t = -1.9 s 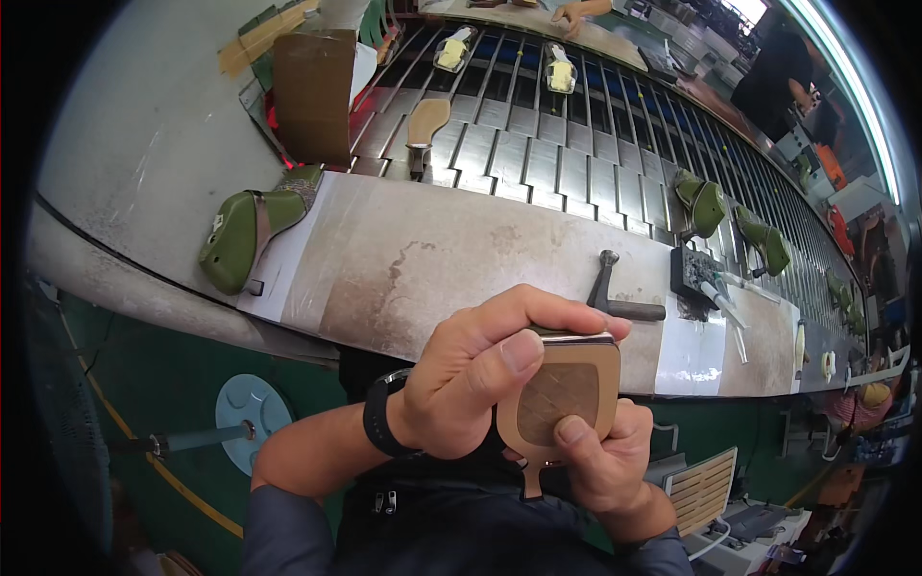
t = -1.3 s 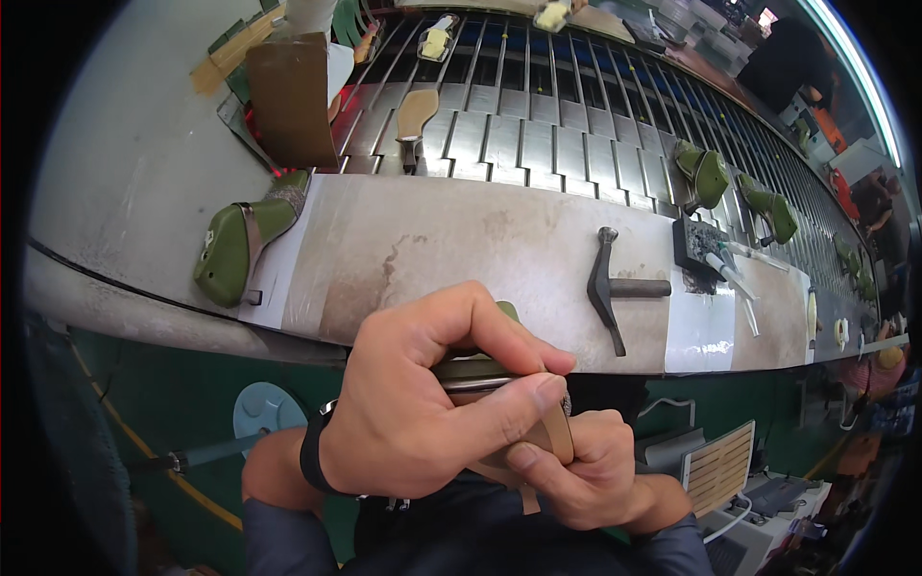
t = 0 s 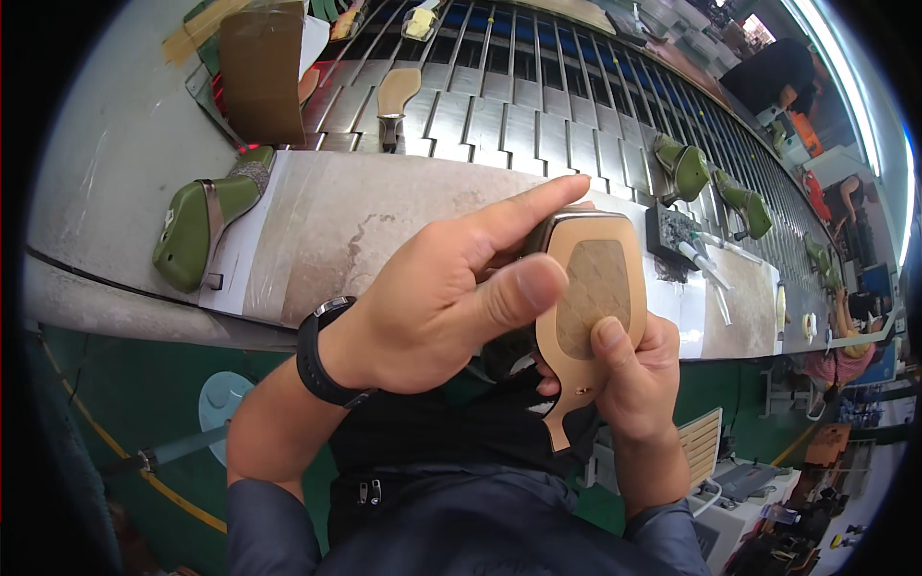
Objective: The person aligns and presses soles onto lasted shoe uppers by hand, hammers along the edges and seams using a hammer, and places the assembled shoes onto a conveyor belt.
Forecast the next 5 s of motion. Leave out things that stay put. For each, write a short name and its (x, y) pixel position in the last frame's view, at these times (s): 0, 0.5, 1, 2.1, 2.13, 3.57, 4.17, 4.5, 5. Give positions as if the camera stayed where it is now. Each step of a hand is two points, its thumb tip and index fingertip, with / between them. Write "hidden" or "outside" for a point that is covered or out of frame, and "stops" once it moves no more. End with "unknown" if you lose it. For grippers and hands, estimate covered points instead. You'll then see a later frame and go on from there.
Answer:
green last with silver sandal upper: (539, 252) (456, 268) (419, 318) (410, 301) (415, 300) (393, 289) (392, 282) (402, 284) (413, 289)
tan sole with silver heel: (591, 310) (463, 326) (380, 370) (357, 340) (364, 338) (420, 337) (411, 327) (431, 293) (445, 295)
left hand: (564, 277)/(575, 189) (413, 283)/(434, 204) (352, 281)/(353, 270) (344, 250)/(319, 243) (359, 251)/(331, 239) (330, 217)/(435, 237) (331, 205)/(435, 229) (421, 135)/(457, 187) (457, 155)/(464, 185)
right hand: (603, 312)/(557, 317) (517, 363)/(508, 363) (428, 389)/(445, 382) (417, 371)/(447, 362) (424, 360)/(455, 345) (438, 319)/(435, 285) (417, 289)/(419, 257) (440, 222)/(442, 198) (433, 260)/(469, 275)

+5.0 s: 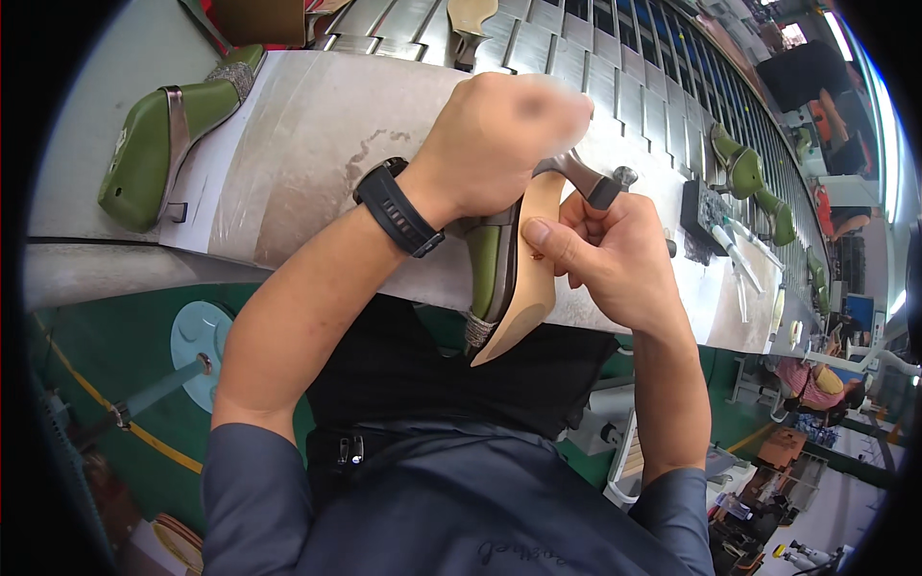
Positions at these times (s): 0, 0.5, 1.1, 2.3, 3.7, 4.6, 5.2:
green last with silver sandal upper: (491, 252) (489, 254) (486, 248) (474, 208) (496, 197) (521, 208) (532, 207)
tan sole with silver heel: (533, 266) (532, 259) (527, 256) (478, 257) (507, 237) (553, 203) (556, 208)
black shoemaker's hammer: (628, 184) (628, 184) (628, 184) (628, 184) (628, 184) (632, 260) (644, 230)
left hand: (585, 101)/(571, 135) (576, 87)/(567, 130) (560, 80)/(557, 131) (447, 296)/(449, 202) (478, 236)/(470, 152) (506, 253)/(559, 139) (509, 273)/(559, 146)
right hand: (527, 222)/(559, 245) (523, 224)/(552, 239) (523, 236)/(534, 191) (501, 258)/(516, 162) (515, 220)/(542, 133) (612, 239)/(599, 214) (611, 245)/(616, 206)

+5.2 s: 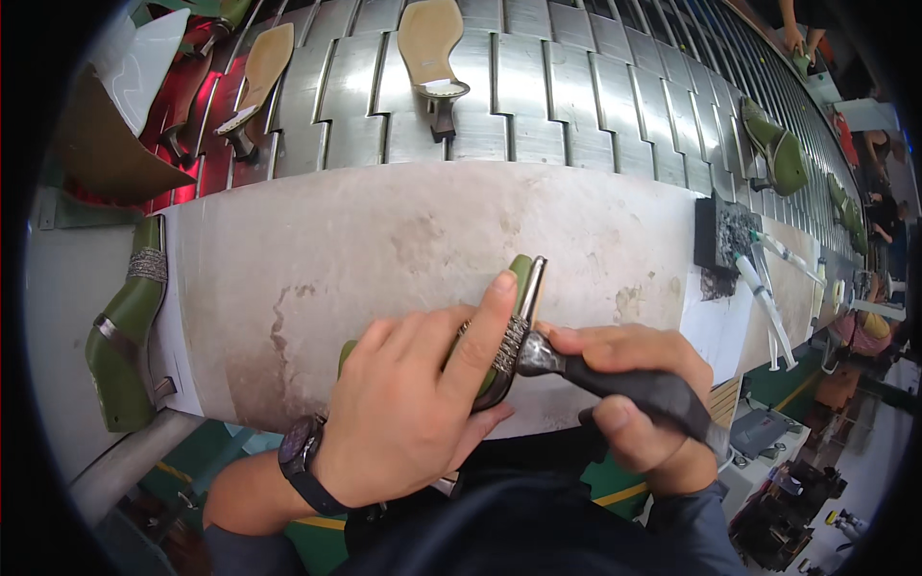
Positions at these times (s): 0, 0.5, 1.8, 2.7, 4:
green last with silver sandal upper: (487, 346) (482, 343) (426, 352) (428, 343) (335, 453)
tan sole with silver heel: (519, 338) (511, 346) (471, 374) (476, 347) (382, 452)
black shoemaker's hammer: (627, 386) (649, 260) (537, 479) (574, 451) (653, 575)
left hand: (481, 407)/(503, 266) (476, 408)/(495, 268) (436, 381)/(426, 267) (476, 384)/(448, 257) (422, 465)/(348, 370)
right hand: (583, 403)/(590, 351) (596, 251)/(587, 220) (487, 449)/(509, 426) (506, 447)/(508, 402) outside/(632, 552)

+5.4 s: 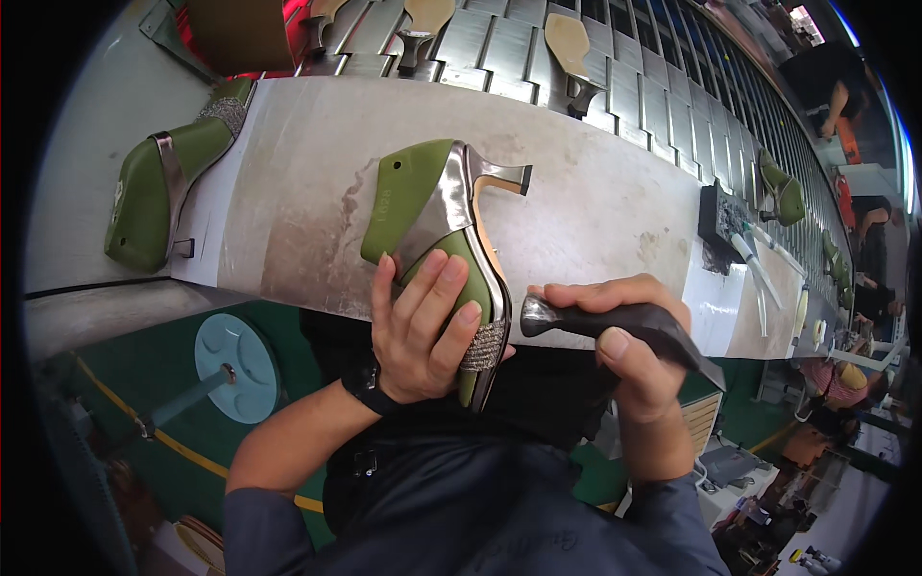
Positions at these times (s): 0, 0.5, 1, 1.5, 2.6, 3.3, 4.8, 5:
green last with silver sandal upper: (439, 238) (438, 232) (434, 232) (435, 234) (426, 233) (415, 228) (633, 109) (680, 93)
tan sole with silver heel: (490, 252) (497, 250) (492, 252) (495, 256) (483, 242) (470, 239) (595, 134) (653, 112)
black shoemaker's hammer: (627, 325) (587, 417) (596, 393) (613, 353) (584, 196) (656, 364) (601, 251) (601, 251)
left hand: (508, 340)/(472, 296) (481, 324)/(480, 297) (475, 323)/(472, 300) (478, 333)/(477, 312) (472, 330)/(466, 304) (490, 327)/(448, 279) (424, 264)/(407, 218) (442, 277)/(437, 243)
right hand: (611, 327)/(591, 288) (535, 407)/(534, 369) (565, 399)/(569, 350) (565, 357)/(558, 313) (533, 206)/(513, 200) (642, 389)/(646, 329) (674, 152)/(643, 125) (681, 94)/(692, 93)

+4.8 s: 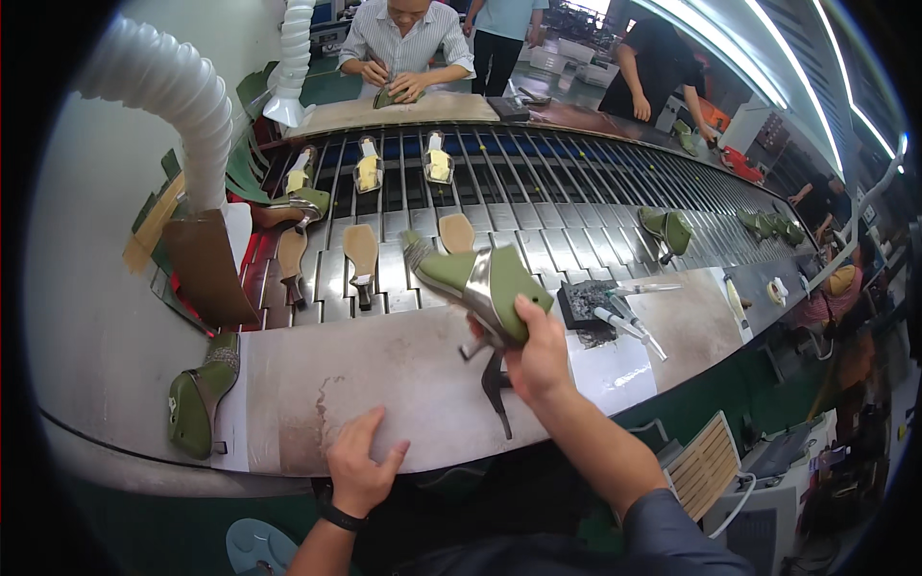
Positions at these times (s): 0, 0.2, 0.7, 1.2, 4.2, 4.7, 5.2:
green last with silver sandal upper: (483, 281) (531, 230) (550, 235) stops
tan sole with silver heel: (468, 310) (520, 257) (518, 249) hidden hidden hidden hidden
tan sole with silver heel: (457, 235) (457, 235) (471, 252) (471, 246) (458, 410) (466, 438) (490, 482)
green last with silver sandal upper: (438, 161) (438, 161) (438, 161) (439, 156) hidden (338, 438) (458, 445)
left hand: (398, 433)/(377, 407) (414, 438)/(402, 417) (424, 344)/(412, 308) (455, 172)/(415, 149) unknown
right hand: (518, 294)/(498, 284) (531, 231)/(542, 221) (482, 279)/(492, 270) (484, 270)/(484, 241) (484, 475)/(486, 456) (480, 459)/(482, 472) (512, 496)/(478, 497)

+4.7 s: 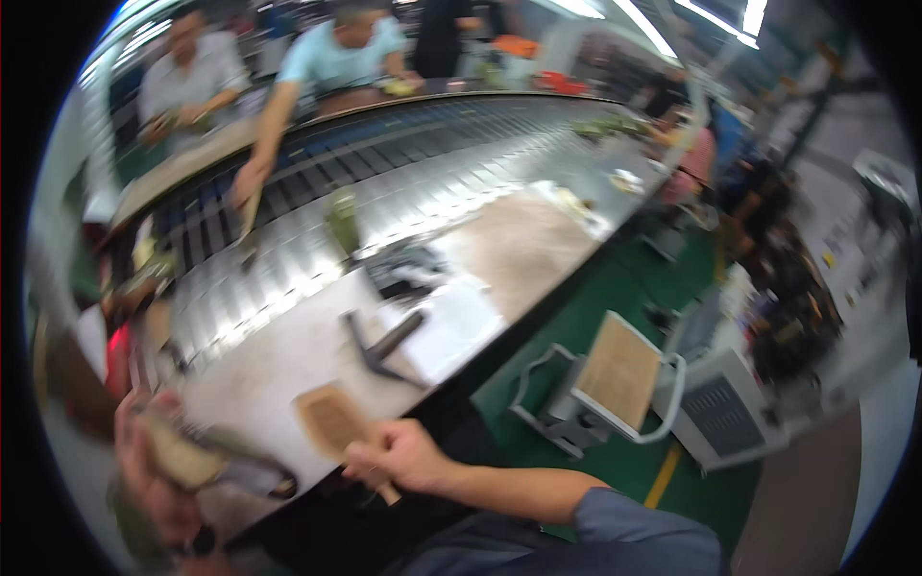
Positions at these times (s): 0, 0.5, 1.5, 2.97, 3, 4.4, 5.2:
tan sole with silver heel: (343, 429) (335, 464) (304, 463) (295, 403) (293, 403) (236, 505) (216, 483)
green last with silver sandal upper: (209, 458) (234, 428) (222, 444) (256, 438) (255, 438) (179, 466) (177, 446)
left hand: (136, 424)/(145, 383) (269, 414)/(259, 373) (293, 484)/(271, 399) (215, 368)/(245, 332) (217, 369)/(246, 331) (195, 453)/(187, 449) (160, 431)/(167, 423)
right hand: (351, 444)/(363, 455) (348, 466)/(331, 476) (329, 467)/(321, 482) (304, 388)/(295, 408) (304, 388)/(295, 407) (268, 511)/(276, 503) (254, 486)/(272, 483)

